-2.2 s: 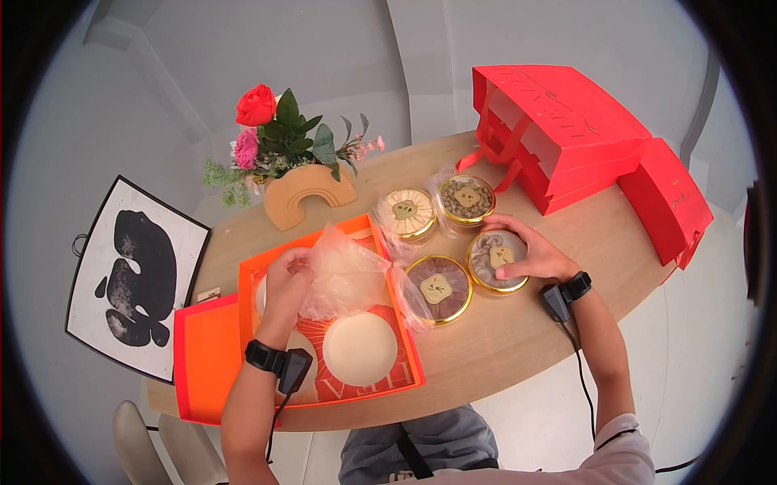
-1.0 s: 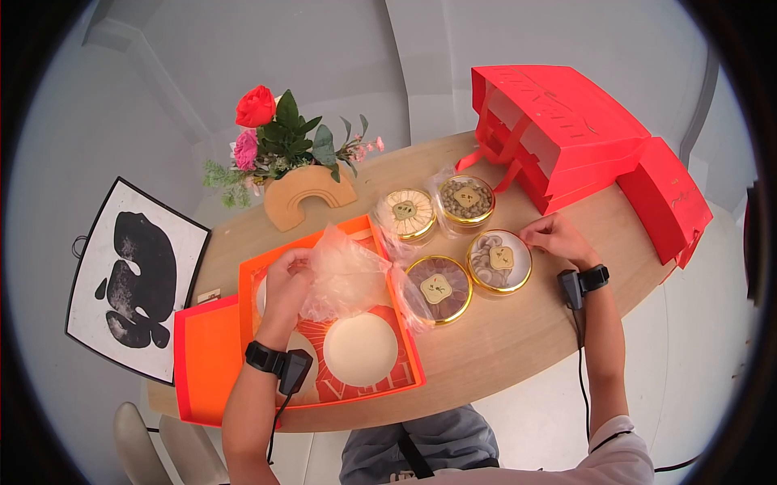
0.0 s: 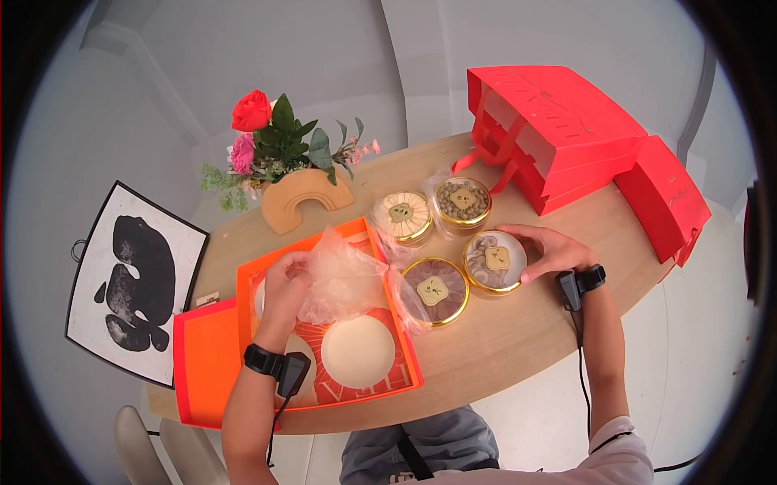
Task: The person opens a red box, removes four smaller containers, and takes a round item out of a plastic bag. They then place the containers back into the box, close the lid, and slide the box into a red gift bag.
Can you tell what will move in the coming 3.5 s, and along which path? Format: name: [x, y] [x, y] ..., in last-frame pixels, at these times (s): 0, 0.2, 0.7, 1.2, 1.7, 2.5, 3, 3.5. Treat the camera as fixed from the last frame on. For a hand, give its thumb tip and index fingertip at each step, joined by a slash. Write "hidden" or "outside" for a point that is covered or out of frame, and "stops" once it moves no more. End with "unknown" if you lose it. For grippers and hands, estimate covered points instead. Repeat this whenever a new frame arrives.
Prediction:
right hand: [523, 287]/[497, 229] [522, 285]/[497, 226] [523, 285]/[496, 224] [500, 270]/[487, 223] [493, 274]/[483, 227] [493, 270]/[483, 232] [525, 237]/[516, 235] [523, 243]/[514, 240]

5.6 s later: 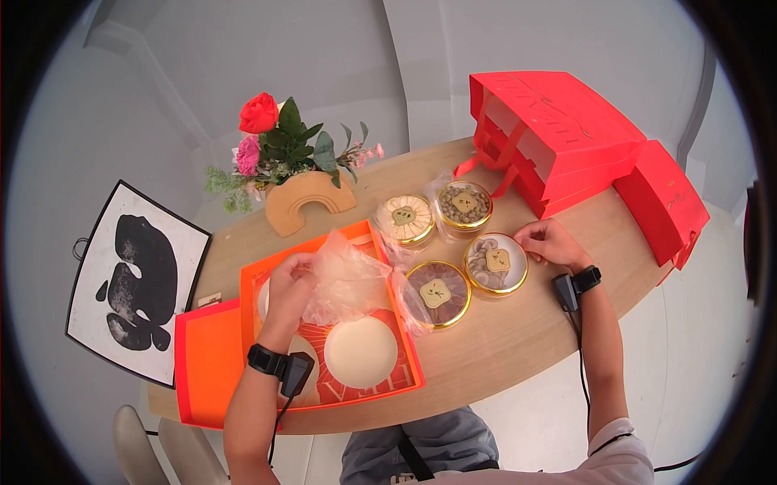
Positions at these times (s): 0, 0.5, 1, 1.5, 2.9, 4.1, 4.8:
right hand: [519, 241]/[516, 246] [520, 242]/[517, 247] [518, 238]/[515, 244] [523, 290]/[498, 222] [513, 290]/[491, 223] [511, 285]/[492, 221] [511, 286]/[490, 229]

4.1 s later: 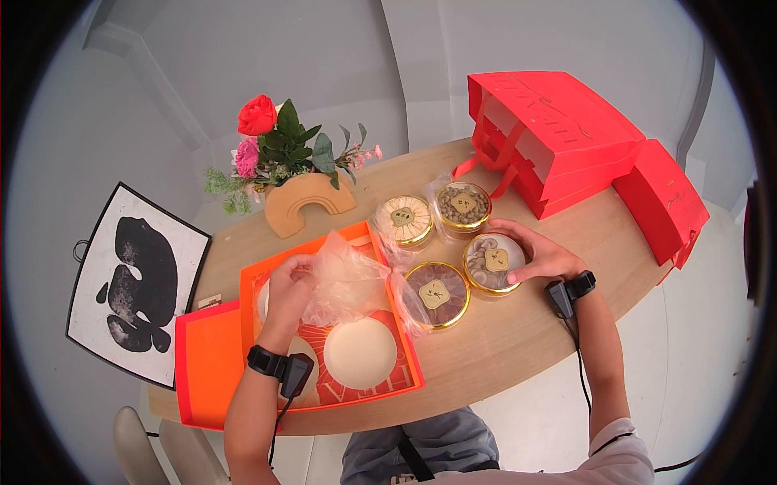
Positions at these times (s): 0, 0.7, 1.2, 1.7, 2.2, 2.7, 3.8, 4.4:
right hand: [510, 285]/[490, 222] [510, 286]/[489, 229] [510, 285]/[489, 227] [513, 288]/[489, 224] [510, 285]/[489, 222] [509, 285]/[488, 226] [516, 306]/[491, 224] [511, 302]/[488, 226]

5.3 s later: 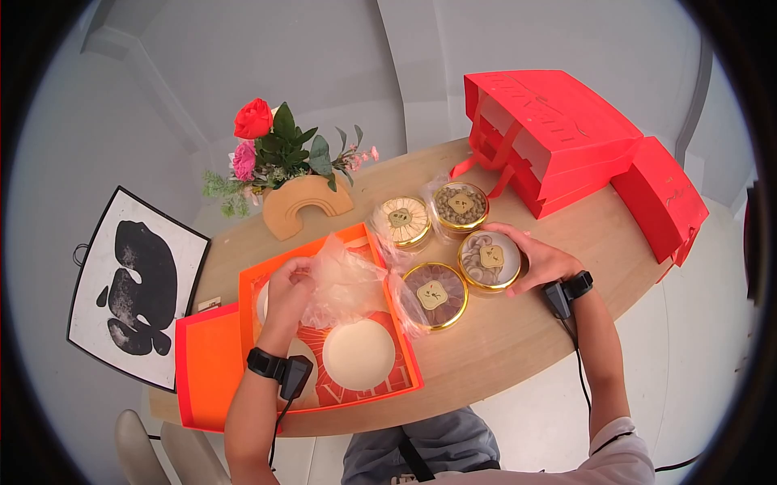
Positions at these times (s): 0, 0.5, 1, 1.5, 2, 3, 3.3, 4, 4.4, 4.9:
round gold-rimmed clear container of pale brown slices: [490, 259] [491, 262] [496, 269] [499, 274] [500, 274] [500, 273] [495, 268] stops
right hand: [510, 299]/[485, 226] [505, 270]/[489, 224] [507, 261]/[489, 231] [508, 260]/[490, 236] [511, 257]/[490, 237] [503, 261]/[494, 234] [507, 257]/[498, 233] stops

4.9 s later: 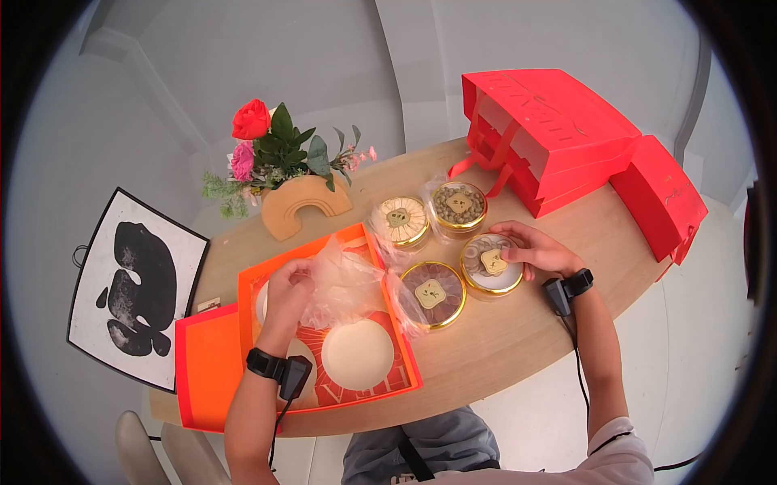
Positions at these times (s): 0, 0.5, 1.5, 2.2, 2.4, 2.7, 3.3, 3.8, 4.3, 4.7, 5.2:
round gold-rimmed clear container of pale brown slices: [492, 263] [490, 260] [494, 267] [490, 263] [491, 263] [489, 260] [490, 254] [454, 208] [435, 258] [426, 287] [415, 293]
translucent plastic bag: [341, 283] [340, 282] [340, 284] [341, 287] [341, 289] [341, 285] [343, 284] [348, 327] [359, 337] [352, 338] [351, 339]
left hand: [311, 284]/[316, 268] [311, 283]/[316, 268] [312, 284]/[317, 268] [319, 264]/[318, 256] [326, 269]/[324, 259] [312, 256]/[319, 256] [309, 257]/[319, 259] [314, 288]/[326, 283] [344, 304]/[343, 297] [340, 300]/[336, 294] [342, 294]/[344, 289]
right hand: [505, 254]/[496, 233] [505, 252]/[496, 232] [502, 248]/[496, 232] [503, 241]/[495, 233] [503, 244]/[495, 234] [509, 285]/[488, 225] [503, 296]/[484, 230] [457, 265]/[455, 176] [445, 323]/[435, 220] [444, 338]/[422, 243] [433, 340]/[415, 262]

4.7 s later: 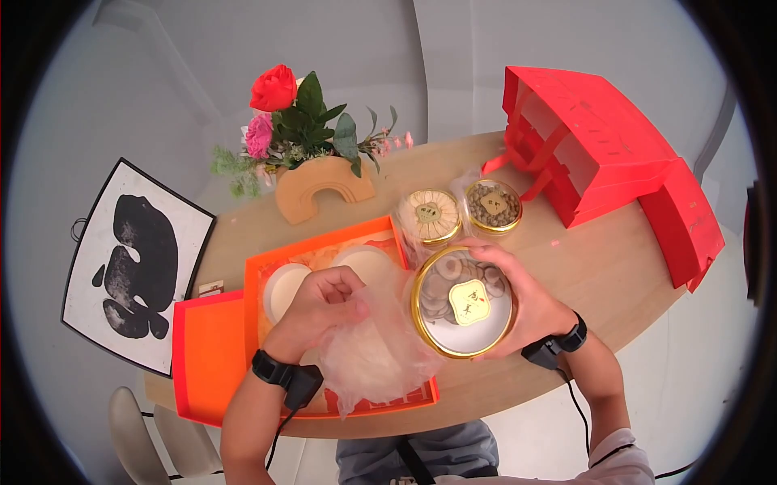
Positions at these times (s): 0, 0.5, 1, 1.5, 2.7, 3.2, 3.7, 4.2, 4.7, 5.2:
round gold-rimmed clear container of pale brown slices: [464, 302] [452, 307] [430, 315] [350, 233] [351, 240] [360, 237] [358, 286] [353, 312] [351, 323] [352, 315]
translucent plastic bag: [374, 349] [374, 351] [380, 353] [361, 305] [355, 302] [357, 268] [364, 271] [369, 291] [362, 291] [353, 305]
left hand: [364, 306]/[359, 297] [368, 300]/[368, 293] [379, 302]/[386, 274] [310, 247]/[316, 215] [287, 243]/[320, 223] [323, 259]/[341, 236] [327, 264]/[350, 242] [335, 274]/[363, 249] [324, 282]/[357, 257] [306, 276]/[342, 232]
right hand: [475, 357]/[467, 253] [463, 357]/[457, 275] [453, 367]/[436, 284] [375, 274]/[377, 180] [374, 230]/[367, 190] [387, 196]/[378, 184] [399, 182]/[388, 200] [407, 183]/[389, 200] [406, 342]/[356, 187] [402, 265]/[384, 249]

